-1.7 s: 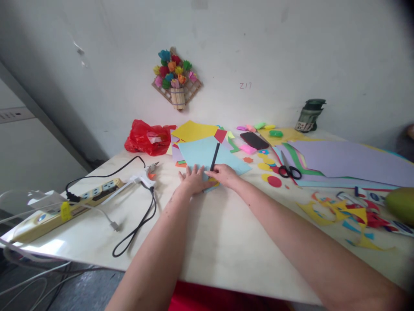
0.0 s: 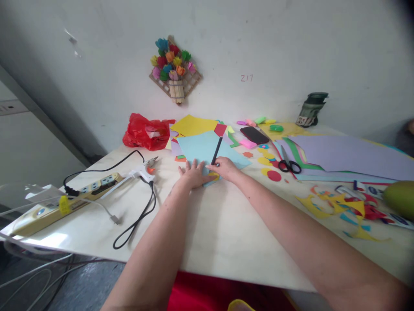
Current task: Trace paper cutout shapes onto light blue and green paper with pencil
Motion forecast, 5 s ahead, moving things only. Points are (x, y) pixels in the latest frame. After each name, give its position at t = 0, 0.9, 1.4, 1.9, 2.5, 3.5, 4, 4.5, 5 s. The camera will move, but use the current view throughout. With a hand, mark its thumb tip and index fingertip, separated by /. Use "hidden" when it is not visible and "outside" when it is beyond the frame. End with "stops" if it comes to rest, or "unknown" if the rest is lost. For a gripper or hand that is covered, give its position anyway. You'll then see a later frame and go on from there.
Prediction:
black pencil: (217, 151) (220, 150) (222, 151) (230, 148) (229, 149) (230, 149) (230, 149) (230, 149) (220, 154)
small yellow paper cutout: (213, 175) (213, 175) (213, 175) (213, 175) (211, 174) (202, 172) stops
right hand: (207, 166)/(210, 168) (210, 165)/(213, 167) (213, 165)/(215, 168) (217, 160)/(217, 163) (216, 160)/(217, 163) (216, 161)/(217, 164) (216, 161)/(217, 164) (216, 160)/(216, 163) (208, 166)/(207, 169)

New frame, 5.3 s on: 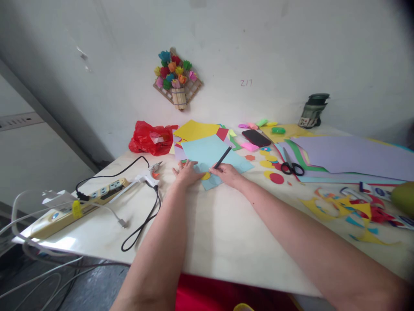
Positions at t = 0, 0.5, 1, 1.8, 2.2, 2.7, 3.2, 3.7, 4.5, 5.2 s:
black pencil: (223, 158) (224, 156) (220, 157) (221, 157) (220, 158) (221, 157) (216, 152) (216, 156) (214, 159) (214, 159)
right hand: (211, 170)/(210, 172) (212, 169)/(210, 171) (210, 170)/(209, 173) (209, 171)/(208, 173) (209, 171)/(208, 173) (209, 171)/(209, 173) (206, 169)/(208, 172) (204, 171)/(204, 173) (204, 174)/(205, 175) (204, 175)/(205, 175)

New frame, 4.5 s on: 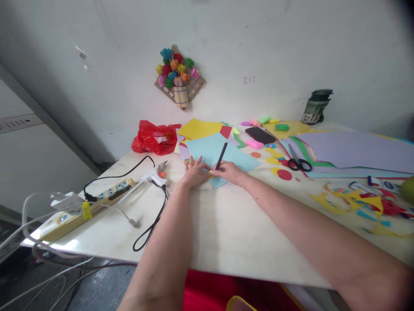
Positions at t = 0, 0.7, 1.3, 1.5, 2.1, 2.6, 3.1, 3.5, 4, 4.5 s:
right hand: (212, 172)/(212, 173) (212, 173)/(212, 173) (211, 173)/(212, 173) (212, 172)/(213, 173) (213, 171)/(214, 173) (214, 170)/(215, 171) (215, 169)/(216, 170) (215, 169)/(216, 170) stops

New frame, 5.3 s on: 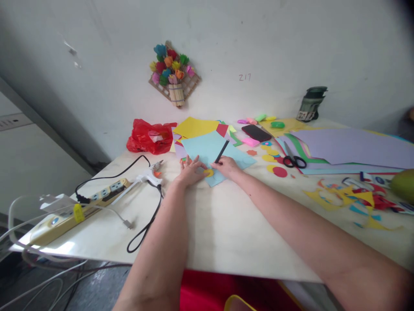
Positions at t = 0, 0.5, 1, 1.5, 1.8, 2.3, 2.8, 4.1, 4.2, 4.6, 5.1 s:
black pencil: (221, 152) (222, 151) (221, 151) (221, 150) (219, 149) (213, 151) (212, 150) (214, 150) (215, 150) (217, 148) (213, 151)
right hand: (211, 164)/(213, 166) (212, 164)/(215, 168) (211, 165)/(214, 167) (209, 162)/(211, 165) (207, 161)/(209, 165) (203, 164)/(207, 167) (202, 164)/(206, 167) (205, 163)/(208, 166) (205, 163)/(208, 166) (207, 161)/(210, 164) (202, 165)/(206, 168)

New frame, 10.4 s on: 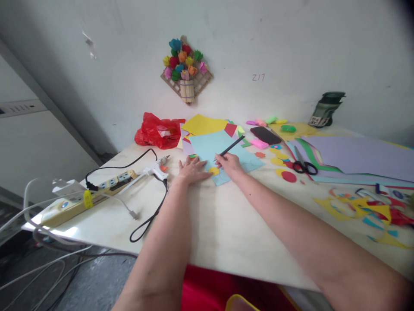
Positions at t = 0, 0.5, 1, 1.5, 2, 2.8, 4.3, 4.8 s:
black pencil: (231, 147) (229, 147) (227, 148) (221, 150) (223, 150) (226, 149) (229, 147) (222, 150)
right hand: (216, 154)/(216, 160) (214, 156)/(213, 161) (213, 157)/(212, 161) (208, 162)/(208, 165) (209, 161)/(209, 164) (211, 158)/(211, 162) (212, 156)/(210, 159) (208, 161)/(208, 165)

